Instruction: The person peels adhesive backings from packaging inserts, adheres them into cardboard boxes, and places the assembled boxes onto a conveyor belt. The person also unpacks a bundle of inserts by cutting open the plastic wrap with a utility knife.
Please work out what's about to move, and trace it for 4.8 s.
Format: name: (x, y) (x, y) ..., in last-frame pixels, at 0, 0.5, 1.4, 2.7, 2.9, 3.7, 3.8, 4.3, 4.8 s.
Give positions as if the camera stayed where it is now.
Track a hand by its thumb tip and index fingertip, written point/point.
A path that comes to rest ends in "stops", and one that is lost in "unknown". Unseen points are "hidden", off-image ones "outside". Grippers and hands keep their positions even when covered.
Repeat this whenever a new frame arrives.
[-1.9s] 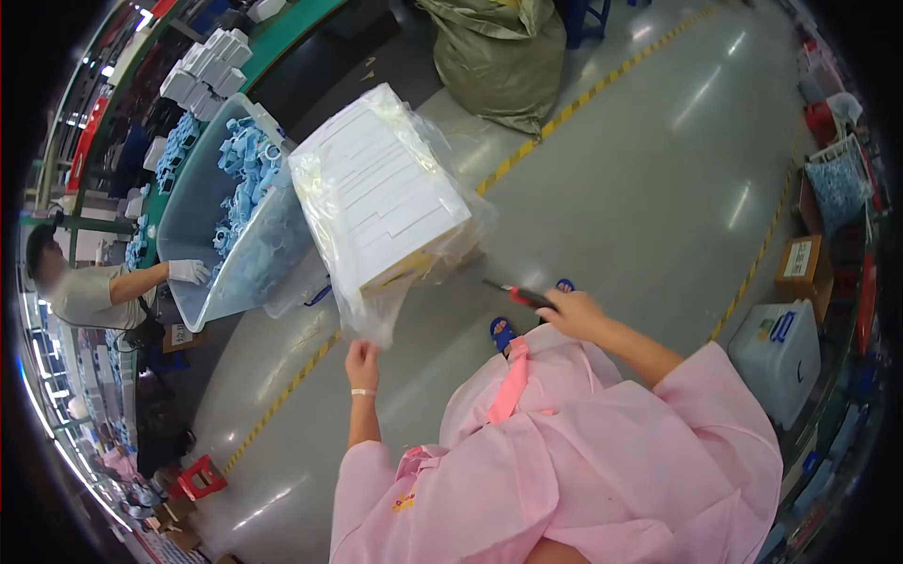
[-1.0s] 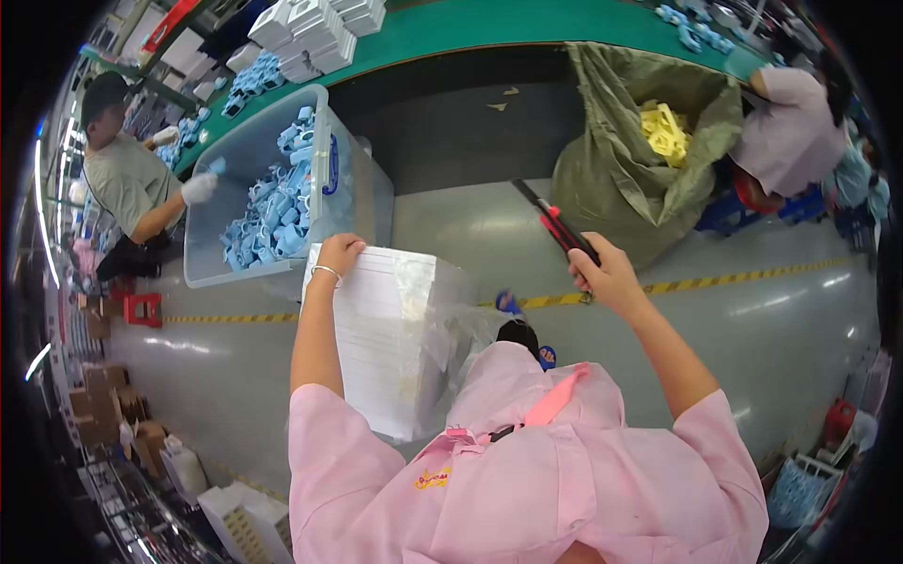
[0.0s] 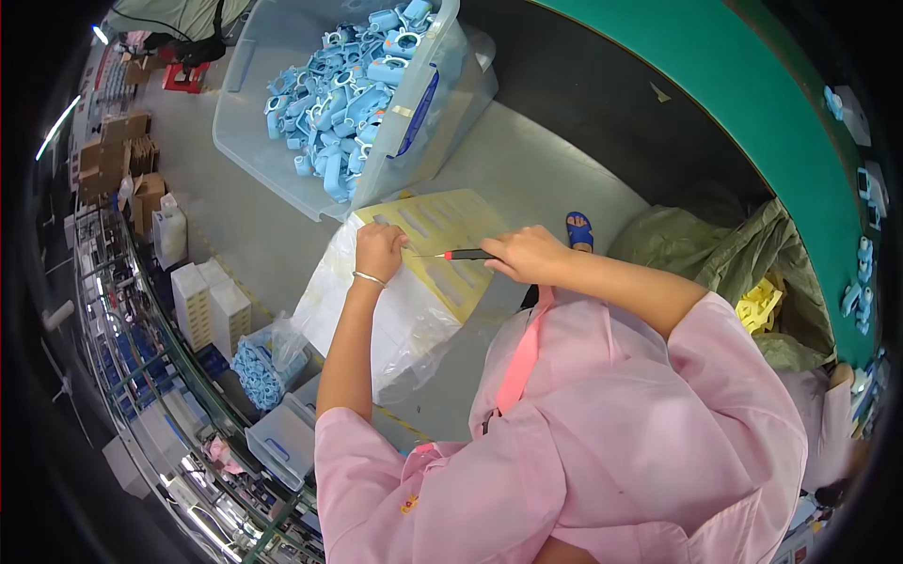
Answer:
red and black utility knife: (466, 255) (445, 252) (466, 244) (819, 66) hidden hidden hidden hidden hidden
left hand: (404, 238)/(402, 240) (406, 231)/(404, 235) (402, 221)/(400, 226) (702, 123)/(701, 132) (739, 96)/(738, 105) (725, 58)/(720, 59) (734, 62)/(731, 61) unknown
right hand: (494, 261)/(497, 249) (477, 257)/(480, 251) (494, 244)/(499, 232) (832, 84)/(824, 74) unknown

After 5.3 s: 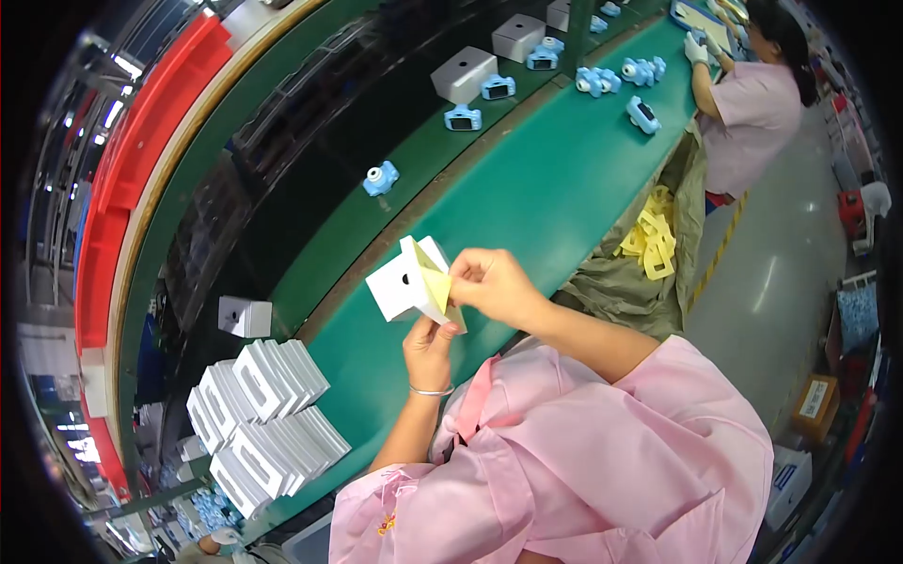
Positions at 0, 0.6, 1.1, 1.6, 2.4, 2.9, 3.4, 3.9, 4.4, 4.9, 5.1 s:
white cardboard box: (395, 286) (395, 286) (395, 286) (427, 283) (426, 279) (425, 276) (429, 272) (299, 234) (287, 243) stops
white cardboard box: (464, 73) (464, 73) (464, 73) (464, 73) (464, 73) (464, 73) (464, 73) (430, 100) (437, 220) (459, 220) (459, 220)
white foam insert: (427, 282) (389, 247) (392, 262) (420, 255) (424, 255) (426, 255) (423, 255) (282, 228) (280, 240) stops
white foam insert: (258, 378) (258, 378) (258, 378) (258, 378) (258, 378) (258, 378) (258, 378) (258, 378) (267, 372) (379, 252) (430, 247)
yellow adhesive backing: (437, 288) (709, 202) hidden hidden hidden hidden hidden hidden hidden hidden hidden
left hand: (455, 324)/(448, 306) (385, 276)/(384, 258) (406, 305)/(384, 289) (424, 296)/(407, 277) unknown
right hand: (455, 290)/(452, 288) (696, 212)/(697, 216) (486, 260)/(473, 228) (468, 267)/(464, 248) unknown

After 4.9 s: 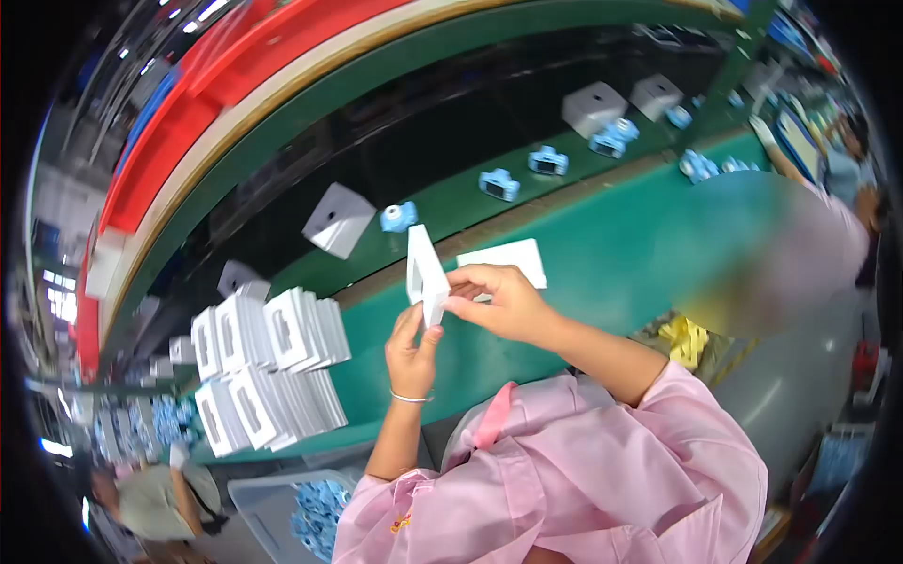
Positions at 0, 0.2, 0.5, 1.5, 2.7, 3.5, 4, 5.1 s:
white cardboard box: (505, 264) (505, 264) (505, 264) (518, 265) (521, 263) (441, 186) (408, 181) (408, 181)
white cardboard box: (594, 109) (594, 109) (594, 109) (594, 109) (594, 109) (594, 109) (561, 117) (549, 269)
white foam insert: (426, 275) (475, 285) (527, 259) (523, 262) (526, 259) (432, 187) (405, 174) (405, 174)
white foam insert: (285, 330) (285, 330) (285, 330) (285, 330) (285, 330) (285, 330) (285, 330) (527, 271)
yellow adhesive backing: hidden (511, 306) (629, 279) hidden hidden hidden hidden hidden
left hand: (441, 329)/(427, 303) (494, 337)/(486, 313) (553, 304)/(545, 274) (511, 297)/(505, 271) (511, 292)/(508, 268) (433, 224)/(421, 201) (393, 233)/(376, 217) (585, 310)/(581, 295)
right hand: (462, 306)/(451, 284) (517, 319)/(511, 307) (667, 295)/(669, 296) (568, 291)/(571, 267) (568, 280)/(570, 266) (587, 143)/(580, 119) (577, 122)/(560, 111) (622, 290)/(618, 283)

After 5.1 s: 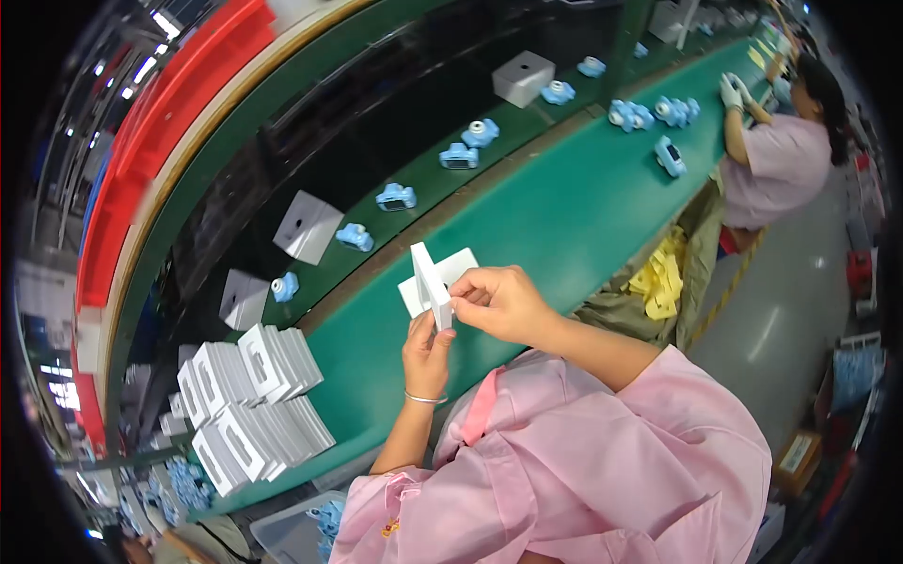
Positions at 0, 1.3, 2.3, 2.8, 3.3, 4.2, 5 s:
white cardboard box: (446, 276) (446, 276) (471, 270) (479, 263) (463, 228) (386, 153) (386, 153)
white cardboard box: (522, 78) (522, 78) (522, 78) (522, 78) (522, 78) (493, 193) (488, 229)
white foam insert: (430, 285) (445, 282) (473, 265) (482, 258) (458, 226) (380, 146) (380, 146)
white foam insert: (261, 362) (261, 362) (261, 362) (261, 362) (261, 362) (294, 342) (509, 232)
left hand: (449, 327)/(445, 312) (462, 310)/(444, 287) (482, 291)/(466, 272) (489, 288)/(475, 265) (463, 253)/(451, 230) (315, 331)/(297, 333) (554, 262)/(544, 242)
right hand: (461, 307)/(457, 301) (523, 287)/(516, 251) (522, 271)/(520, 245) (531, 266)/(528, 239) (541, 173)/(535, 146) (511, 217)/(493, 189) (589, 227)/(593, 230)

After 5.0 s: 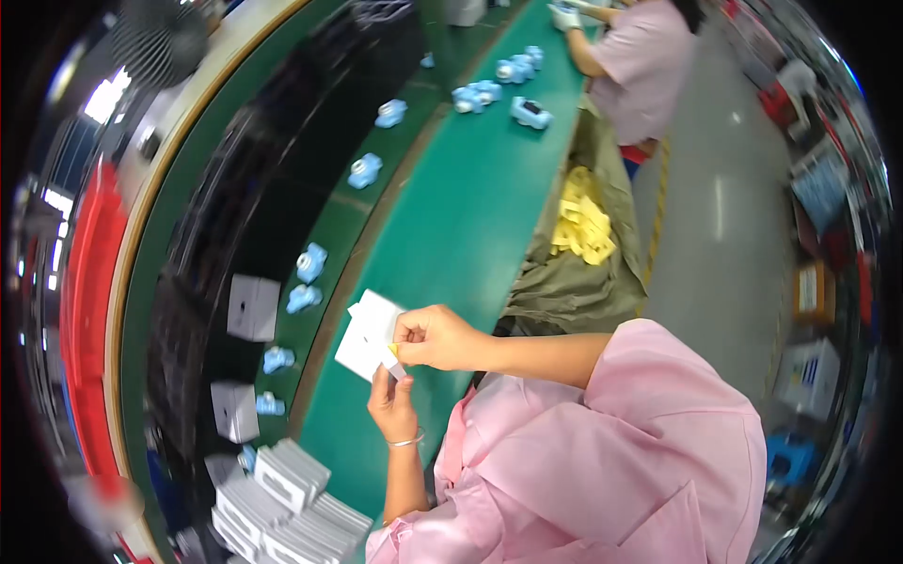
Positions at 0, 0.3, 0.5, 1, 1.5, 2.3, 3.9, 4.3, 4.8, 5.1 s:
white cardboard box: (365, 338) (365, 338) (365, 338) (365, 338) (365, 338) (365, 338) (393, 283) (397, 275) (357, 251) (279, 222)
white foam insert: (377, 340) (447, 292) (447, 277) (476, 234) (466, 229) (419, 269) (389, 273) (393, 267) (349, 251) (275, 220)
yellow adhesive backing: (394, 348) (531, 269) (630, 222) (580, 189) (567, 201) hidden hidden hidden hidden hidden
left hand: (408, 377)/(392, 361) (466, 336)/(457, 311) (465, 318)/(455, 295) (500, 258)/(482, 250) (493, 250)/(476, 241) (441, 315)/(411, 301) (407, 302)/(385, 294) (411, 296)/(389, 283) (365, 275)/(343, 265) (286, 233)/(267, 229)
right hand: (404, 354)/(409, 354) (577, 264)/(578, 264) (649, 237)/(651, 239) (592, 195)/(591, 193) (563, 221)/(562, 221) (473, 268)/(448, 240) (427, 259)/(416, 248) (429, 251)/(414, 240) (412, 214)/(407, 209) (441, 208)/(437, 206)

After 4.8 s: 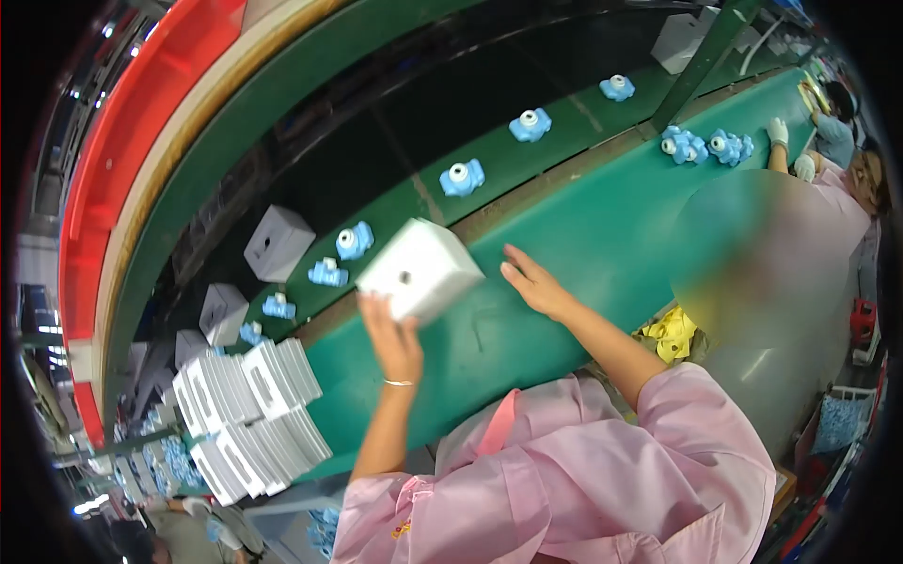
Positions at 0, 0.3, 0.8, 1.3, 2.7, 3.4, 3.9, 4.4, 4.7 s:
white cardboard box: (419, 272) (353, 159) (353, 181) stops
white foam insert: (408, 275) (348, 157) (346, 176) stops
white foam insert: (265, 379) (265, 379) (273, 378) (409, 310) (634, 318) (653, 322) (636, 327) hidden hidden
olive green woven sack: (663, 341) (663, 341) (663, 341) (663, 341) (717, 330) (769, 335) (844, 332) stops
left hand: (411, 317)/(391, 295) (352, 183)/(333, 166) (298, 356)/(278, 354) (422, 359)/(407, 339) (634, 360)/(640, 338) (642, 365)/(648, 343) (639, 366)/(642, 344) unknown
right hand: (504, 273)/(504, 251) (540, 279)/(538, 268) (535, 285)/(530, 282) (465, 346)/(451, 325) (655, 370)/(654, 367) (686, 385)/(688, 378) (711, 290)/(716, 281) unknown

